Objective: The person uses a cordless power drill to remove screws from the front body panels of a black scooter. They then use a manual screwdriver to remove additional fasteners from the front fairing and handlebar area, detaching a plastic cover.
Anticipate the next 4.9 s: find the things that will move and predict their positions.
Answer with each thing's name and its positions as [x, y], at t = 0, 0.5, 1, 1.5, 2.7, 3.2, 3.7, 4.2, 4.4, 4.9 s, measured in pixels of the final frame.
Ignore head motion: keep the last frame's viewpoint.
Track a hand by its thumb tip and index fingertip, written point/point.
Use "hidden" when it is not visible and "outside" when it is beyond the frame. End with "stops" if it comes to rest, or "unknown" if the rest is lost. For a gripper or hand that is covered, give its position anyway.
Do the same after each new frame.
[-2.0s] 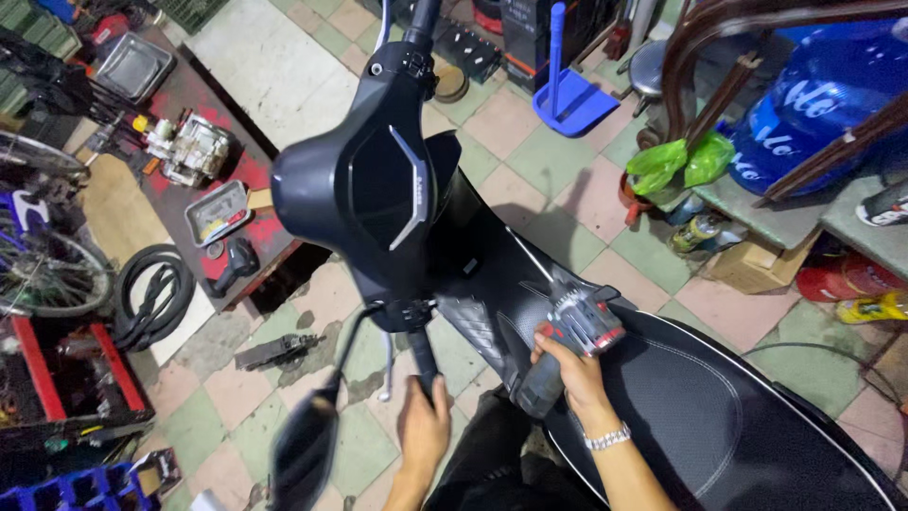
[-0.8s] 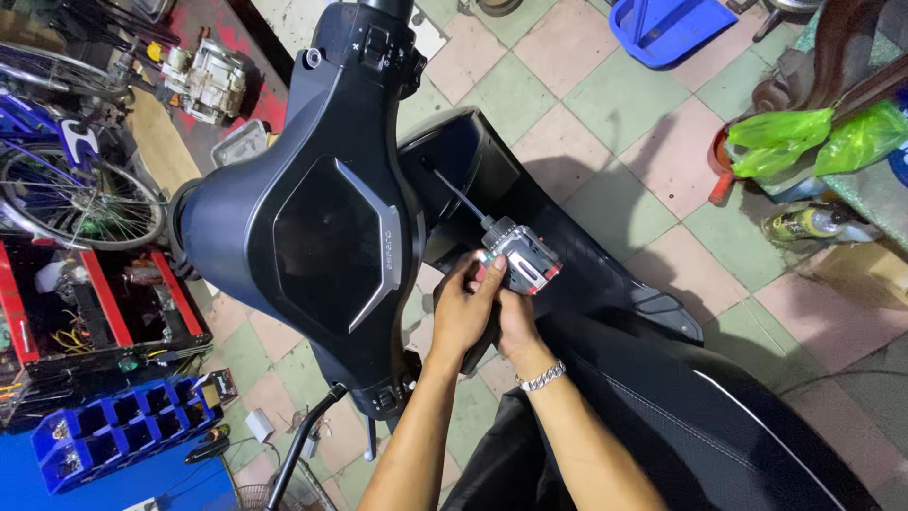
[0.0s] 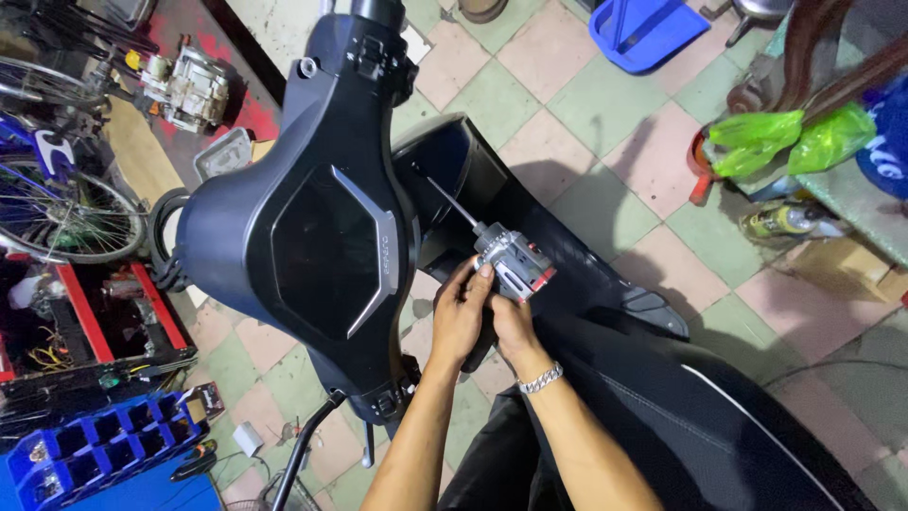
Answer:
left hand: [488, 271]/[483, 258] [442, 236]/[457, 222] [492, 228]/[500, 241] [521, 256]/[510, 253] [538, 201]/[547, 209] [537, 201]/[545, 205] [534, 202]/[542, 204] [519, 197]/[525, 195] [514, 188]/[521, 189] [519, 205]/[523, 210]
right hand: [485, 289]/[477, 281] [506, 324]/[502, 314] [588, 283]/[579, 278] [565, 237]/[566, 233] [539, 245]/[533, 242] [542, 245]/[534, 243] [537, 249]/[532, 248] [539, 250]/[533, 249] [538, 247]/[536, 243] [559, 264]/[555, 258]

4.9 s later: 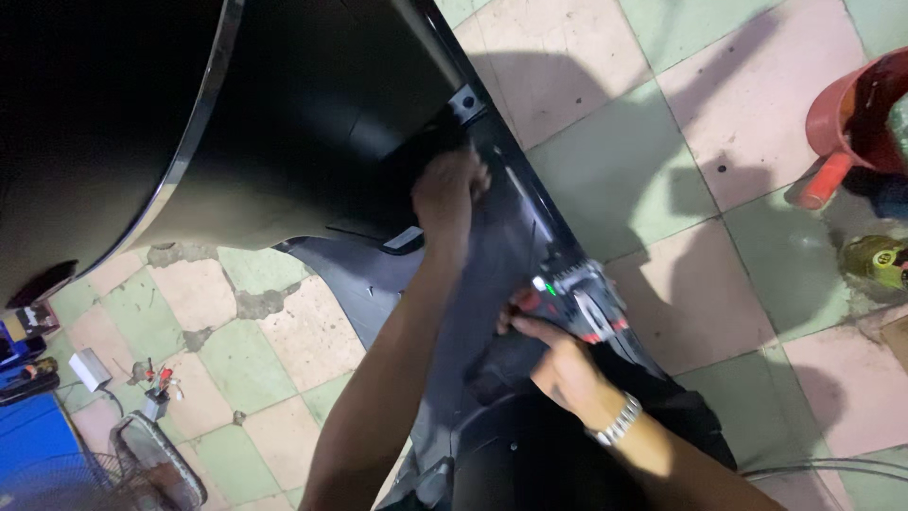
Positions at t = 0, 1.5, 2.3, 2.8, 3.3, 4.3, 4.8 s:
left hand: [467, 158]/[476, 170] [412, 170]/[431, 155] [405, 178]/[427, 164] [415, 173]/[446, 149] [372, 189]/[442, 141] [411, 166]/[453, 166] [393, 143]/[440, 154]
right hand: [519, 327]/[515, 305] [392, 245]/[390, 219] [397, 244]/[394, 225] [427, 228]/[428, 210] [425, 219]/[465, 158] [434, 232]/[447, 203] [429, 246]/[433, 210]

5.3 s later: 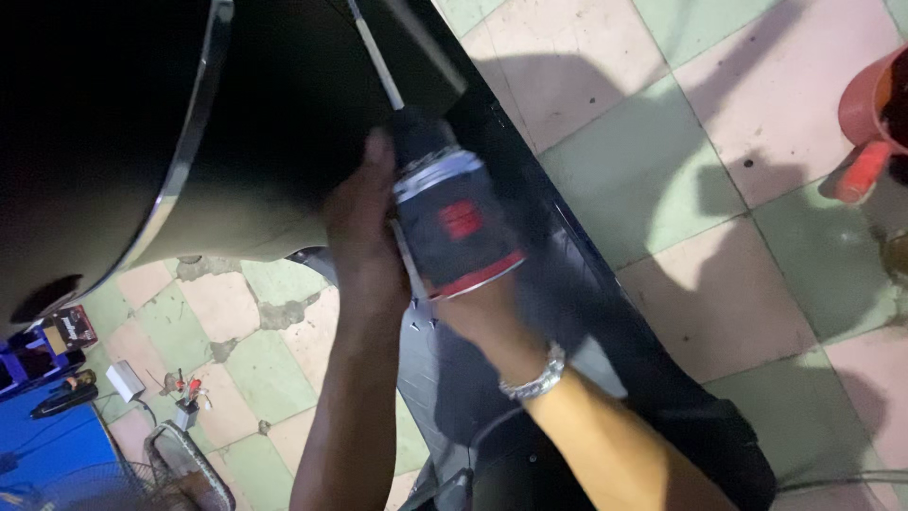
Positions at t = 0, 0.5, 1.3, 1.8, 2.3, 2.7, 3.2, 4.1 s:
left hand: [377, 142]/[419, 151] [389, 136]/[433, 152] [449, 244]/[382, 190] [468, 219]/[394, 175] [448, 236]/[389, 186] [435, 222]/[395, 177] [389, 226]/[364, 183] [373, 215]/[396, 185]
right hand: [420, 273]/[412, 235] [418, 263]/[417, 224] [363, 295]/[366, 251] [357, 310]/[361, 276] [337, 307]/[341, 283] [345, 314]/[348, 293] [367, 279]/[367, 273] [385, 259]/[394, 252]

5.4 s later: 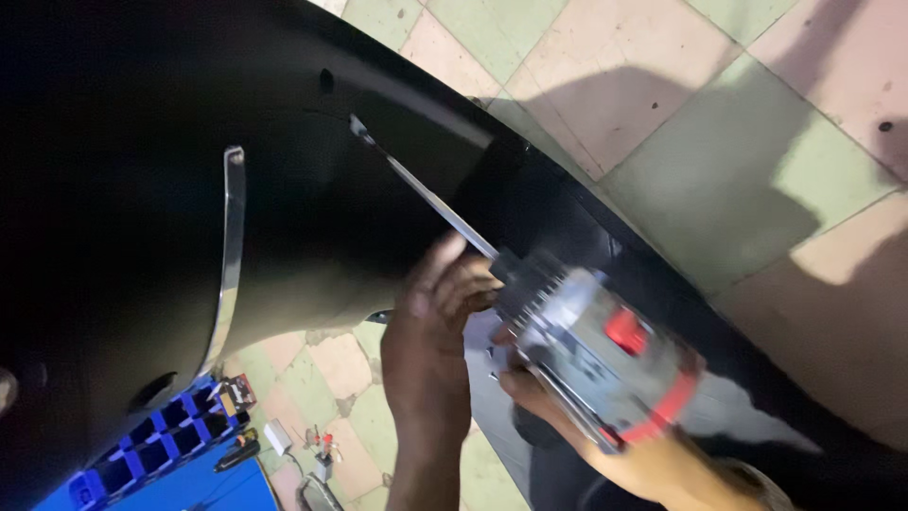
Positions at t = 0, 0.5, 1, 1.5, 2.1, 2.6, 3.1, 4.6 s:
small dark screw: [359, 128] [508, 299] [525, 323] [504, 345] hidden hidden hidden hidden
left hand: [413, 292]/[457, 238] [454, 269]/[478, 258] [515, 332]/[520, 310] [570, 403]/[573, 369] unknown
right hand: [512, 389]/[507, 368] [684, 489]/[680, 449] [670, 472]/[675, 431] [684, 495]/[692, 448] outside outside/[538, 496] outside/[552, 478] outside

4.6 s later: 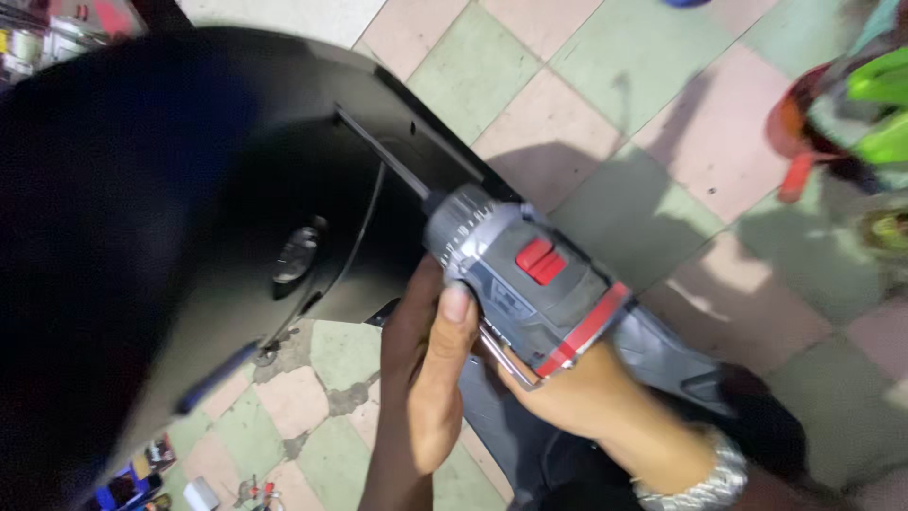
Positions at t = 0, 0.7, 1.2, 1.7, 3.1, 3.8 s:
left hand: [452, 297]/[479, 242] [471, 283]/[441, 257] [483, 299]/[448, 272] [358, 219]/[412, 192] outside outside
right hand: [480, 334]/[476, 307] [476, 342]/[452, 336] [480, 349]/[457, 337] [463, 478]/[461, 427] outside outside

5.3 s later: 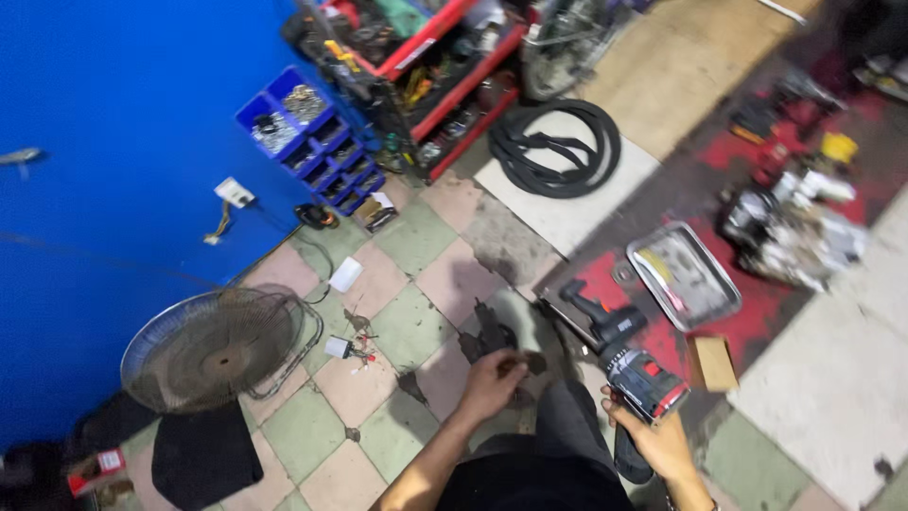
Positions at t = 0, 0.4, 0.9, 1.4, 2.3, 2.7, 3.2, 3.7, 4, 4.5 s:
yellow-handled screwdriver: hidden hidden [344, 35] [305, 2] [549, 120] [752, 331] outside outside outside outside
left hand: [524, 366]/[526, 357] [470, 227]/[469, 227] [365, 90]/[363, 88] [314, 19]/[312, 19] [545, 96]/[552, 106] [756, 291]/[754, 302] outside outside outside outside
right hand: [608, 405]/[610, 392] [518, 230]/[521, 219] [445, 115]/[449, 107] [390, 80]/[400, 79] [550, 214]/[569, 230] [581, 432]/[584, 447] outside outside outside outside

